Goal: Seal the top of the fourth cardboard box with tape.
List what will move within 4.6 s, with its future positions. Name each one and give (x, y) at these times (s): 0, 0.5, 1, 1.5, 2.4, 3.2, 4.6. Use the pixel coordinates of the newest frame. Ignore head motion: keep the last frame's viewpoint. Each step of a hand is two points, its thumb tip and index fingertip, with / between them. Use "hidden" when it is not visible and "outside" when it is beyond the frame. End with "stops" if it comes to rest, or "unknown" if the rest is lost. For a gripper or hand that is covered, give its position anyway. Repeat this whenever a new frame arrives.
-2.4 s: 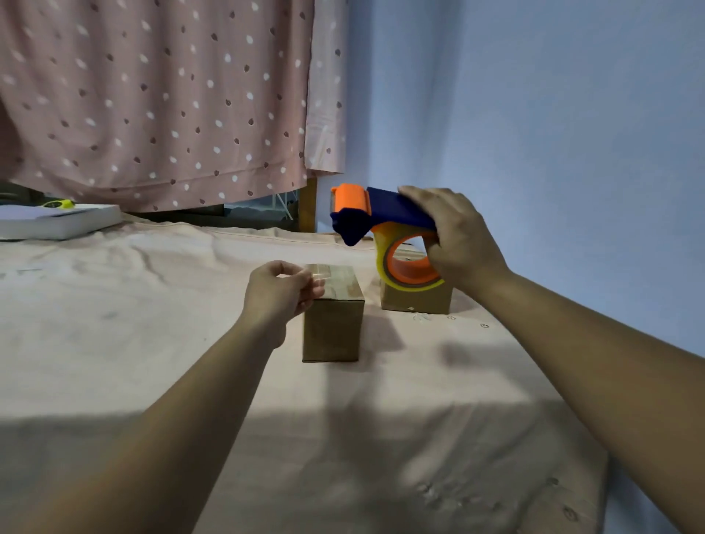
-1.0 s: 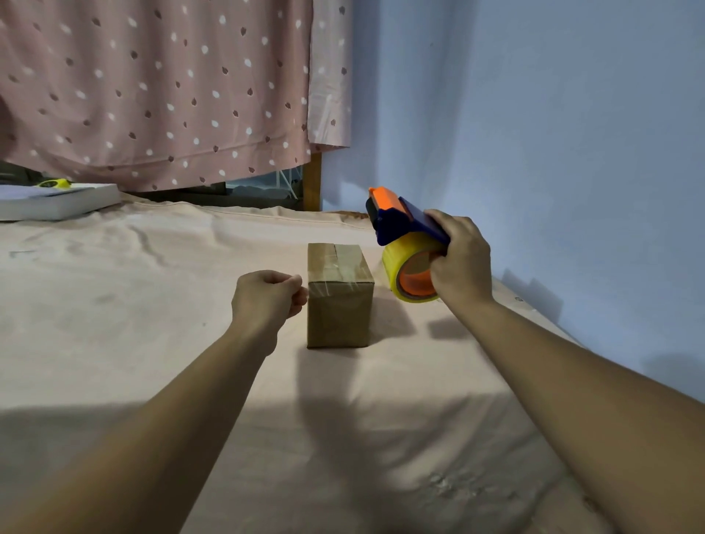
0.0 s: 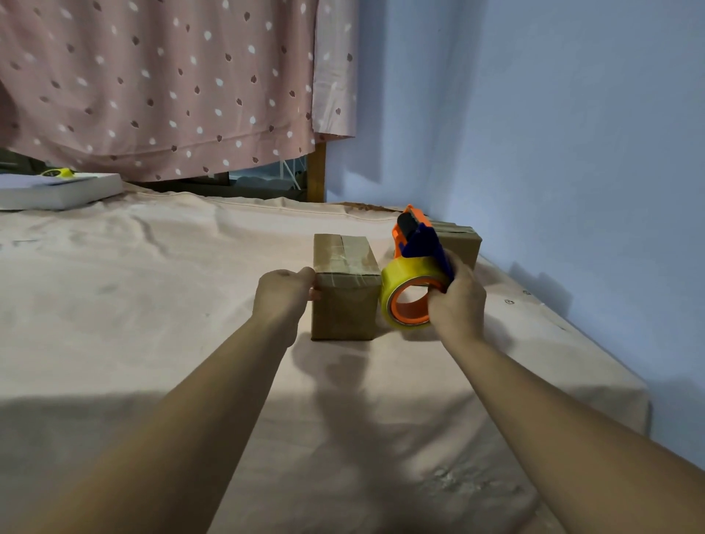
blue and orange tape dispenser: (416, 268) (417, 265) (417, 268) (426, 290) (446, 302) (443, 271) (448, 227)
left hand: (305, 277)/(312, 290) (316, 314)/(306, 261) (352, 300)/(345, 255) (337, 289)/(349, 254) (340, 286)/(344, 261) (369, 308)/(392, 245) (432, 301)/(478, 328)
right hand: (430, 280)/(440, 244) (429, 279)/(440, 244) (434, 286)/(439, 244) (448, 297)/(442, 257) (462, 314)/(457, 268) (440, 252)/(413, 236) (478, 197)/(424, 183)

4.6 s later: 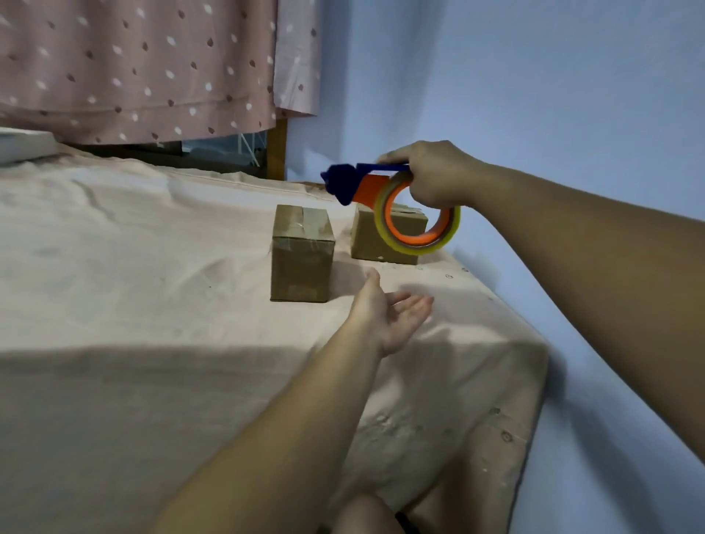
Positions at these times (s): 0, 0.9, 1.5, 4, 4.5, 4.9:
blue and orange tape dispenser: (394, 200) (399, 207) (395, 221) (422, 210) (411, 236) (393, 236)
left hand: (379, 267)/(417, 292) (396, 255)/(401, 258) (370, 264)/(378, 267) (271, 179)/(265, 175) (312, 157)/(297, 152) (385, 177)/(380, 168)
right hand: (419, 175)/(375, 161) (421, 196)/(383, 159) (426, 220)/(391, 175) (447, 223)/(443, 178) (432, 258)/(437, 212) (384, 243)/(414, 202)

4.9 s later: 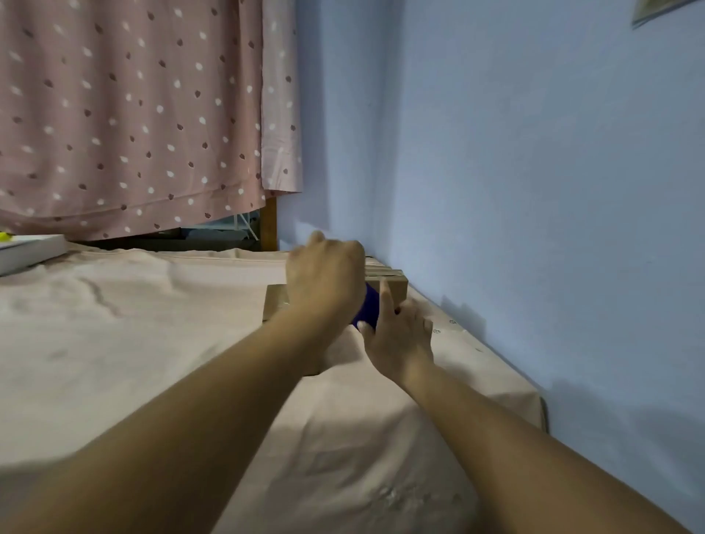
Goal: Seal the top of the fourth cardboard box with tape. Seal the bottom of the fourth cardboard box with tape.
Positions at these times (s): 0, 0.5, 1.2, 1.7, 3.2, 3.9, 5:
blue and orange tape dispenser: (369, 308) (383, 316) (396, 334) (398, 336) (358, 355) stops
small taped cardboard box: (275, 306) (275, 306) (275, 306) (275, 306) (275, 306) (291, 329) (292, 330)
left hand: (352, 264)/(348, 256) (384, 370)/(381, 359) (393, 394)/(391, 370) (407, 412)/(394, 369) (275, 320)/(280, 315) (258, 332)/(273, 334) (264, 320)/(271, 322)
right hand: (363, 316)/(385, 276) (391, 304)/(366, 316) (402, 366)/(392, 312) (391, 344)/(397, 313) (337, 313)/(330, 298) (326, 345)/(326, 317) (320, 344)/(326, 305)

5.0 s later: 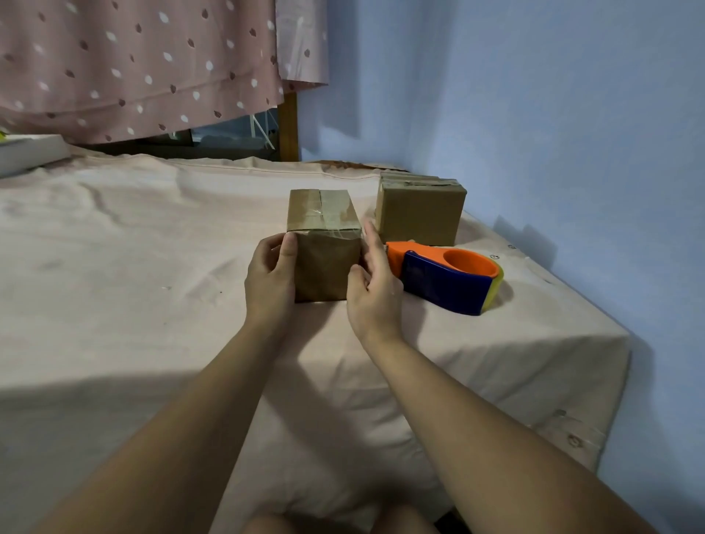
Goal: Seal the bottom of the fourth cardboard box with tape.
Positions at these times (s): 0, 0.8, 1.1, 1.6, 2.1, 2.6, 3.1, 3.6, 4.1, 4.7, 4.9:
left hand: (286, 232)/(295, 236) (293, 232)/(299, 243) (276, 228)/(298, 249) (288, 236)/(298, 226) (292, 236)/(305, 231) (288, 236)/(305, 237) (291, 237)/(306, 237) (292, 236)/(308, 240) (331, 213)/(334, 204) (335, 240)/(333, 213) (328, 238)/(332, 214)
right hand: (357, 266)/(366, 216) (352, 275)/(360, 233) (370, 257)/(367, 229) (364, 220)/(350, 208) (363, 244)/(347, 223) (352, 242)/(343, 222) (362, 243)/(346, 226) (348, 247)/(347, 223) (353, 244)/(351, 220) (344, 232)/(351, 219) (341, 242)/(351, 218)

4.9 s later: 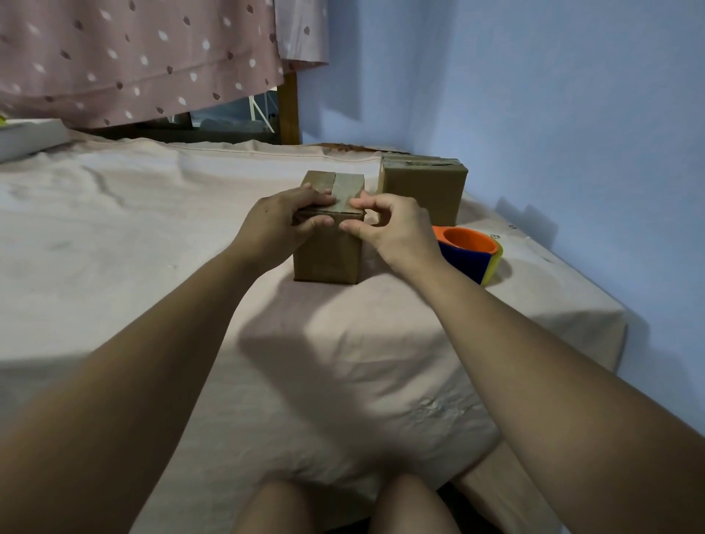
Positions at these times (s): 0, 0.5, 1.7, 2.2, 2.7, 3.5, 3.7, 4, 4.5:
blue and orange tape dispenser: (457, 253) (457, 253) (457, 253) (457, 253) (457, 253) (457, 253) (457, 253) (442, 250) (441, 249)
small taped cardboard box: (331, 229) (316, 225) hidden hidden hidden hidden hidden hidden hidden
left hand: (329, 216)/(332, 192) (315, 218)/(335, 189) (296, 202)/(297, 175) (288, 243)/(296, 220) (234, 206)/(209, 186) (339, 218)/(305, 205) (320, 200)/(309, 203) (329, 213)/(309, 208) (329, 216)/(309, 213)
right hand: (342, 219)/(352, 196) (344, 221)/(350, 199) (321, 265)/(364, 203) (325, 253)/(352, 197) (303, 211)/(324, 191) (388, 219)/(379, 184) (428, 203)/(445, 220) (431, 265)/(448, 257) (423, 269)/(443, 242)

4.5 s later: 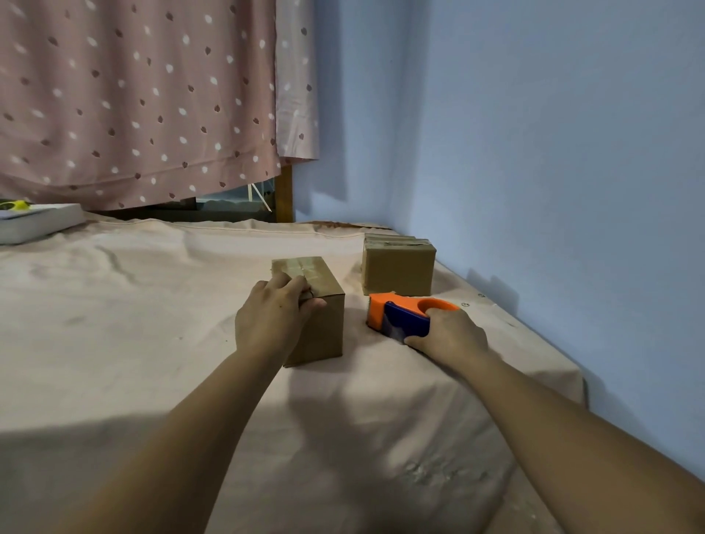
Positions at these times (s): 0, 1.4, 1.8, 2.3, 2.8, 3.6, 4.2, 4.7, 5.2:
blue and orange tape dispenser: (411, 319) (374, 249) (379, 247) (385, 250) (418, 252) (422, 257) (397, 268) (397, 278) (397, 282)
left hand: (320, 293)/(303, 290) (346, 236)/(343, 222) (389, 237)/(345, 216) (345, 245)/(331, 219) (337, 238)/(321, 223) (282, 250)/(281, 261) (270, 284)/(270, 296) (270, 279)/(270, 290) (267, 284)/(270, 294)
right hand: (401, 335)/(418, 311) (364, 263)/(378, 269) (370, 259)/(390, 265) (375, 259)/(395, 253) (401, 263)/(439, 259) (436, 268)/(438, 226) (436, 261)/(415, 233) (440, 278)/(421, 247) (435, 283)/(420, 252)

